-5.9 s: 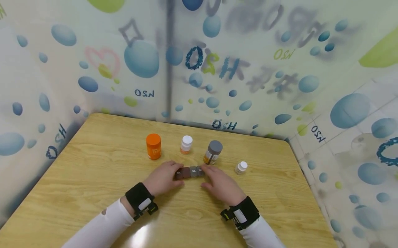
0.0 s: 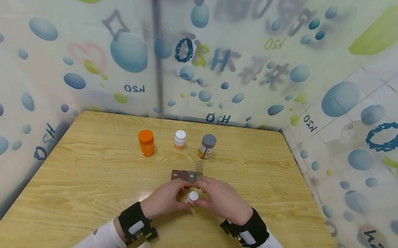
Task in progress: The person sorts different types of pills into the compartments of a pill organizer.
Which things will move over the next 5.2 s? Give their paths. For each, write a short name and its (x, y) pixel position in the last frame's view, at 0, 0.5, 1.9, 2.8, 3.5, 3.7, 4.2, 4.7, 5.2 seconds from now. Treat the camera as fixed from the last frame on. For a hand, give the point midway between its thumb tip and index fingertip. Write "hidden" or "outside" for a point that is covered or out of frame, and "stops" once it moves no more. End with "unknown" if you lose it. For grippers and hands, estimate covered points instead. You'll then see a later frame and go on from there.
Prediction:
small white pill bottle: (192, 199) (190, 199) (190, 198) (190, 198) (191, 198) (191, 198) (191, 200) (193, 200) (207, 184)
small white bottle cap: (193, 196) (191, 197) (191, 196) (191, 196) (219, 181) (220, 182) (221, 183) (223, 184) hidden
left hand: (197, 197) (198, 200) (197, 199) (197, 200) (196, 200) (196, 201) (197, 201) (199, 202) (192, 182)
right hand: (196, 195) (193, 197) (194, 197) (194, 197) (222, 182) (226, 186) (210, 195) (197, 201) (210, 183)

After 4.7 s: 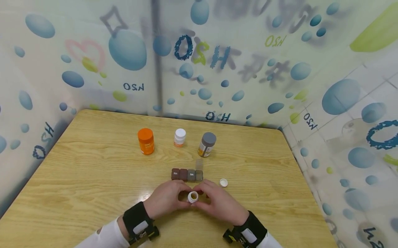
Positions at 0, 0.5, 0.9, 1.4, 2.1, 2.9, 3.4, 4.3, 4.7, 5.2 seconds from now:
small white pill bottle: (193, 198) (207, 182) (208, 174) (203, 175) (202, 175) (202, 174) (202, 172) (204, 181) (197, 193) (196, 197)
left hand: (199, 200) (192, 180) (185, 174) stops
right hand: (197, 200) (210, 182) (212, 174) (206, 175) (205, 174) (205, 174) (207, 171) (207, 181) (200, 194) (209, 190)

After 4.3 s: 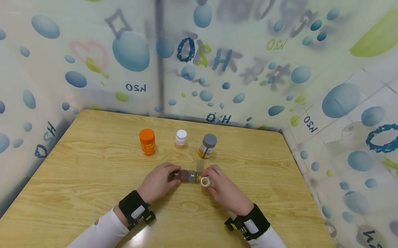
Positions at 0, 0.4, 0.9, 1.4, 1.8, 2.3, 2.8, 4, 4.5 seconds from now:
small white pill bottle: (205, 182) (198, 194) (196, 198) (196, 197) (196, 197) (195, 197) stops
small white bottle cap: hidden (224, 184) (224, 184) (224, 183) (208, 189) (203, 192) (197, 196) stops
left hand: (186, 175) (189, 176) (196, 193) (201, 199) stops
right hand: (208, 182) (201, 194) (209, 191) (226, 185) (210, 191) (204, 193) (201, 197) stops

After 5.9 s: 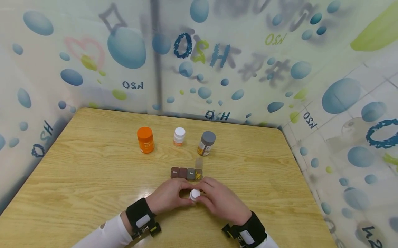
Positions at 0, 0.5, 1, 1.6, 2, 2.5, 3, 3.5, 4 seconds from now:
small white pill bottle: (194, 197) (194, 197) (194, 198) (195, 197) (195, 197) (195, 196) (197, 194) (228, 163) (236, 154)
small white bottle cap: (195, 194) (195, 193) (196, 194) (196, 194) (196, 194) (196, 194) (201, 192) (231, 159) (238, 150)
left hand: (202, 197) (202, 197) (201, 198) (202, 198) (202, 198) (202, 198) (201, 196) (199, 193) (198, 190)
right hand: (199, 195) (198, 197) (198, 196) (198, 196) (198, 196) (198, 196) (203, 193) (234, 160) (243, 149)

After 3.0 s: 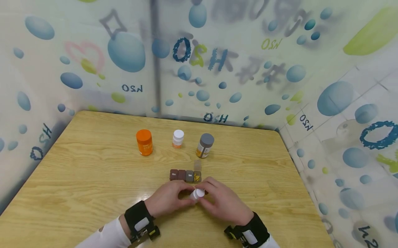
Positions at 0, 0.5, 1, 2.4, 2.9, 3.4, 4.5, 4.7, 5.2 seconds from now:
small white pill bottle: (197, 196) (227, 164) (235, 155) stops
small white bottle cap: (200, 193) (229, 161) (236, 152) stops
left hand: (200, 197) (198, 194) (197, 191) (182, 174) stops
right hand: (202, 194) (232, 162) (241, 151) (203, 169) (201, 175) (201, 175) (192, 178) stops

